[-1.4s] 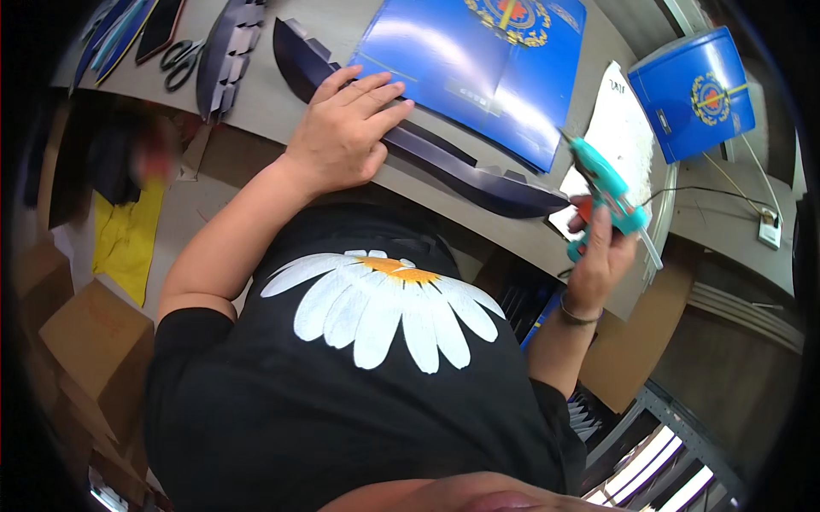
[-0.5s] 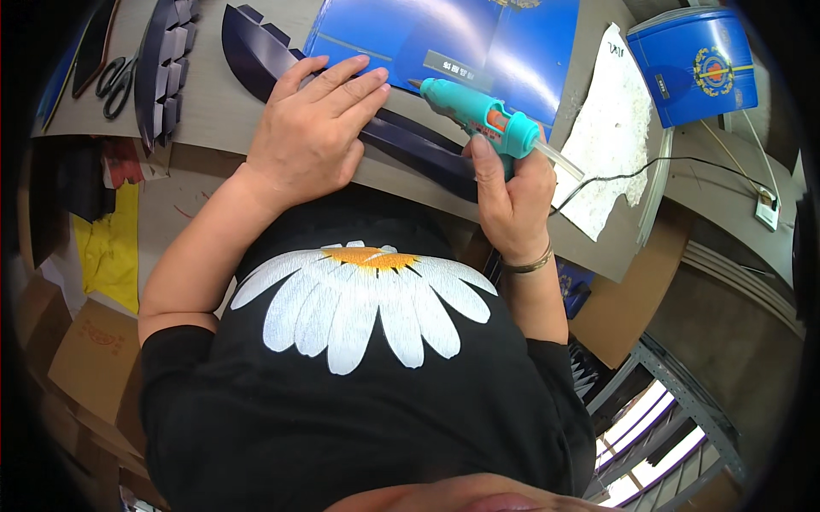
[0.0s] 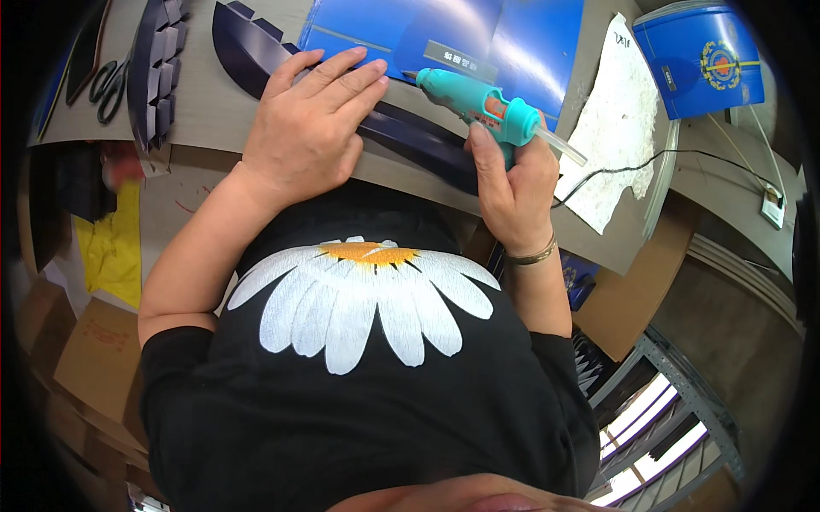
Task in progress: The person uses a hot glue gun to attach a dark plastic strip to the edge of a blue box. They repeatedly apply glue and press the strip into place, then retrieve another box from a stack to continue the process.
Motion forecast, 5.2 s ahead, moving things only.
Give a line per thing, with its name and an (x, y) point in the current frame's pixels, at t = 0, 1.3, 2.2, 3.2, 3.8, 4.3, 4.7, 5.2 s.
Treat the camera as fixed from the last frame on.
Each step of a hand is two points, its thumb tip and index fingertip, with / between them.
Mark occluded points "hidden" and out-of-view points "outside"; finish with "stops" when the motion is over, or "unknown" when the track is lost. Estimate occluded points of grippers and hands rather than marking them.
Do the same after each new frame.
teal hot glue gun: (480, 105) (539, 147) (645, 153) (623, 152) stops
dark curved plastic strip with tabs: (387, 128) (396, 130) (423, 140) (440, 109) (433, 114) stops
left hand: (335, 120)/(379, 80) (322, 116)/(373, 75) (334, 127)/(395, 110) (358, 106)/(402, 78) (354, 116)/(394, 81) stops
right hand: (470, 131)/(476, 107) (526, 165)/(533, 152) (651, 162)/(640, 155) (489, 152)/(491, 118) (481, 156)/(485, 123) stops

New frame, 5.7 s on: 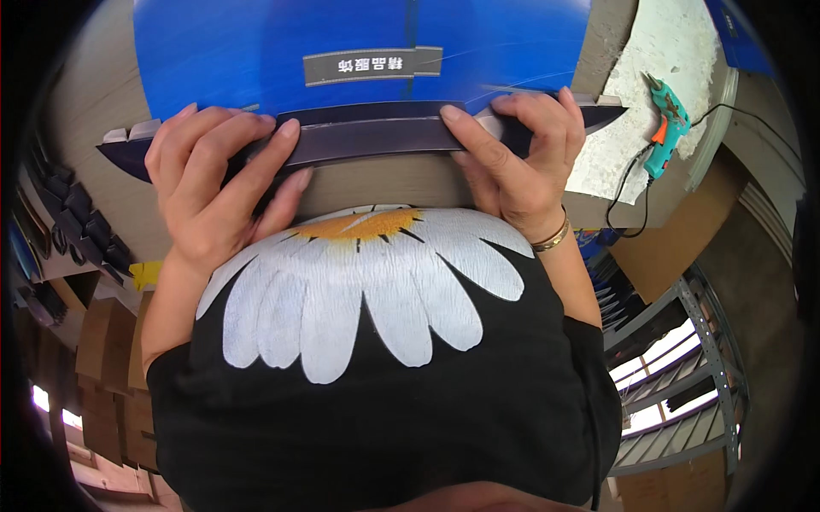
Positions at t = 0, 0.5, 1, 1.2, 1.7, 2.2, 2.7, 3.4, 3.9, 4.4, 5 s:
dark curved plastic strip with tabs: (370, 134) (377, 132) (389, 126) (387, 120) (412, 111) (392, 110) (388, 108) (372, 112) (377, 114) (388, 119) (369, 116)
left hand: (287, 171)/(292, 127) (299, 168)/(298, 128) (310, 156)/(347, 112) (324, 148)/(367, 104) (367, 135)/(412, 92) (304, 149)/(308, 109) (305, 143)/(309, 103) (312, 144)/(313, 102) (317, 147)/(314, 107) (356, 144)/(380, 102) (250, 160)/(269, 111)
right hand: (456, 150)/(443, 115) (463, 148)/(453, 113) (460, 148)/(456, 112) (450, 141)/(459, 105) (438, 131)/(455, 90) (450, 126)/(489, 78) (466, 113)/(493, 79) (399, 124)/(448, 20) (440, 136)/(436, 89) (441, 127)/(422, 94) (456, 121)/(445, 86)

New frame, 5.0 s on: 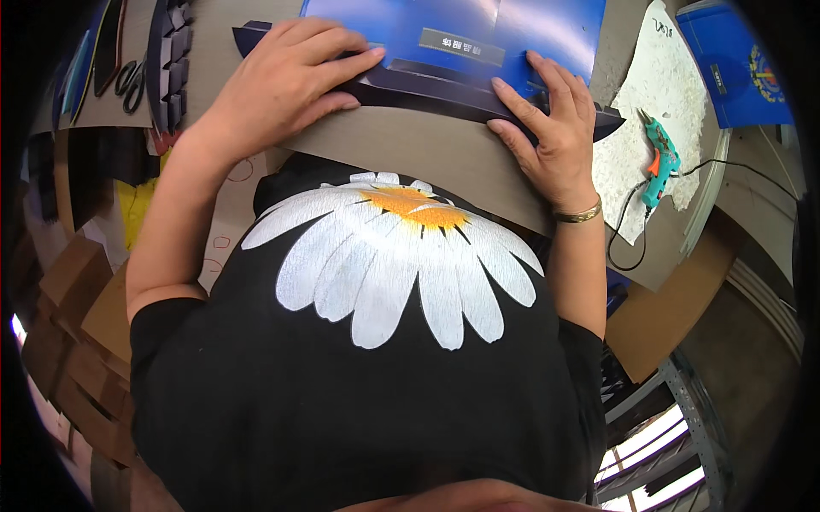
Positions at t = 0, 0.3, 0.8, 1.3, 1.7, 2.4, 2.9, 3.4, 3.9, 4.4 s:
dark curved plastic strip with tabs: (438, 90) (422, 106) (419, 112) (415, 114) (412, 99) (415, 97) (428, 106) (436, 103) (435, 106) (430, 108)
left hand: (337, 88)/(377, 51) (324, 84)/(374, 69) (330, 54)/(357, 21) (348, 32)/outside (367, 7)/outside outside outside outside outside (415, 1)/outside
right hand: (495, 123)/(495, 87) (485, 135)/(481, 102) (471, 139)/(470, 107) (470, 139)/(470, 111) (464, 131)/(467, 99) (467, 134)/(468, 99) (518, 149)/(522, 110) (522, 145)/(522, 120) (531, 103)/(545, 85) (521, 73)/(543, 34)

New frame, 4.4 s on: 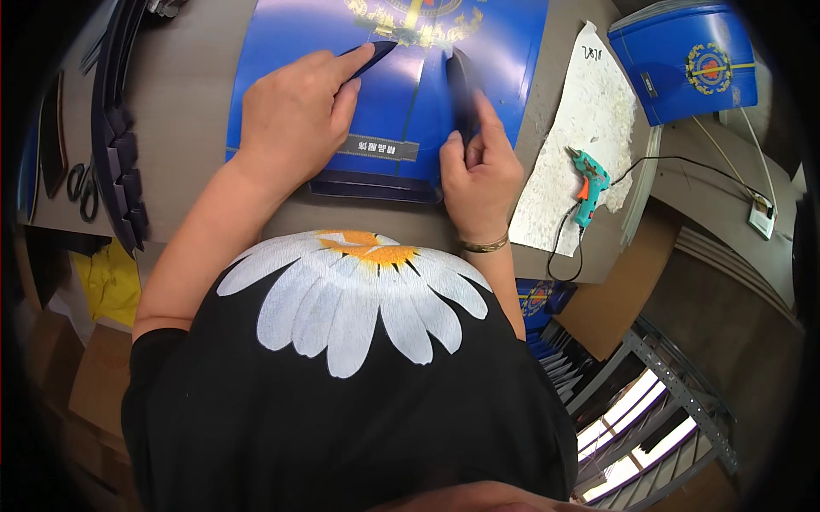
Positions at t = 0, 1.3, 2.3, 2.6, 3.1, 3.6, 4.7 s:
teal hot glue gun: (592, 179) (592, 179) (592, 179) (592, 179) (584, 160) (618, 192) (395, 111)
left hand: (350, 83)/(367, 55) (363, 70)/(374, 45) (370, 61)/(372, 41) (358, 54)/(361, 39) (299, 110)/(311, 61) (307, 106)/(320, 58) (289, 107)/(309, 55)
right hand: (453, 138)/(474, 95) (436, 93)/(437, 62) (429, 99)/(428, 71) (431, 94)/(431, 68) (570, 165)/(591, 150) (594, 194)/(601, 187) (390, 153)/(406, 128)

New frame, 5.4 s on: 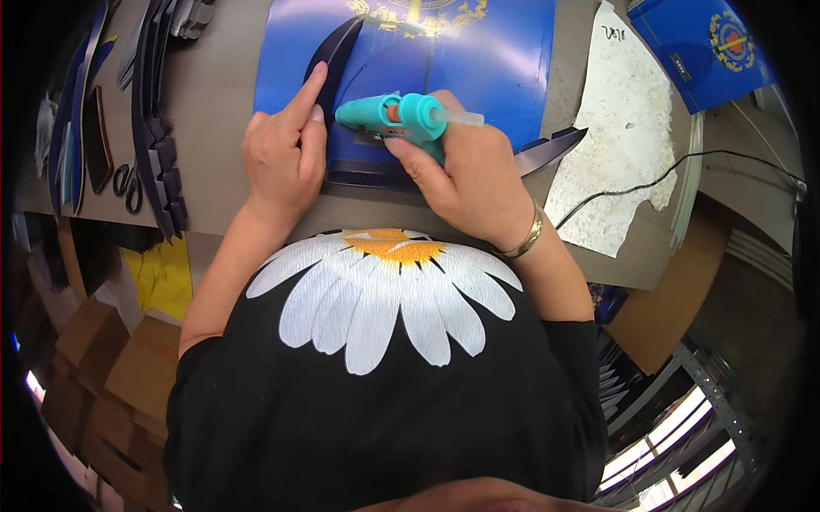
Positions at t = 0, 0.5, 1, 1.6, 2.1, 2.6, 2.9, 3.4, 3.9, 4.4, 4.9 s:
teal hot glue gun: (397, 118) (441, 72) (474, 53) (468, 50) (554, 140) (530, 159) (525, 164) (526, 168) (533, 165) (552, 163) (531, 191)
dark curved plastic strip with tabs: (378, 178) (390, 179) (384, 179) (379, 177) (383, 183) (382, 184) (381, 185) (378, 183) (381, 184) (395, 177) (404, 177)
left hand: (315, 110)/(329, 66) (317, 112)/(332, 68) (350, 57)/(350, 41) (340, 55)/(344, 37) (359, 58)/(359, 39) (374, 50)/(369, 38) (381, 47)/(375, 41) (376, 46)/(382, 32) (338, 69)/(349, 52) (353, 73)/(361, 58) (361, 74)/(369, 57)
right hand: (389, 148)/(411, 117) (423, 102)/(457, 86) (453, 75)/(473, 66) (440, 69)/(450, 65) (538, 160)/(541, 137) (505, 178)/(526, 155) (499, 184)/(524, 158) (497, 189)/(525, 159) (503, 182)/(527, 159) (539, 181)/(540, 156) (524, 212)/(529, 190)

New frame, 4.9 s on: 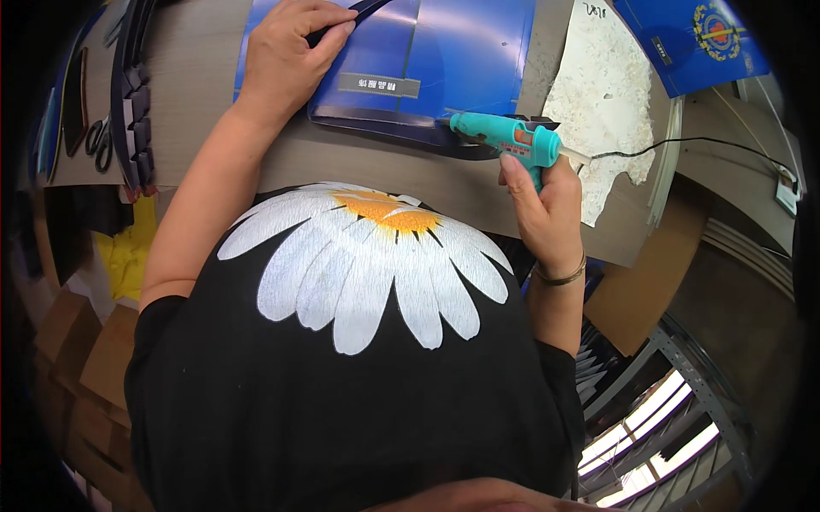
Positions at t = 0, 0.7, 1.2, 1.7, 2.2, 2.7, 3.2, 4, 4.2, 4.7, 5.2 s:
teal hot glue gun: (510, 137) (494, 57) outside (504, 62) (630, 160) (593, 174) (584, 167) (594, 164) stops
dark curved plastic strip with tabs: (378, 128) (374, 130) (375, 130) (376, 130) (421, 142) (429, 138) (429, 137) (372, 121) (380, 125) stops
left hand: (341, 26)/(351, 11) (341, 29)/(357, 14) (337, 34)/(358, 14) (338, 31)/(357, 14) (482, 98)/(509, 61) (508, 121)/(543, 63) (507, 119)/(535, 53) (361, 1)/outside (366, 16)/outside (371, 21)/outside (371, 22)/outside
right hand: (502, 161)/(507, 142) (478, 74)/(490, 57) (444, 17)/(478, 19) (492, 82)/(508, 75) (626, 182)/(626, 165) (585, 193)/(594, 175) (572, 180)/(588, 168) (489, 175)/(515, 141) (468, 160)/(481, 123) (484, 134)/(494, 111) (463, 76)/(478, 35)

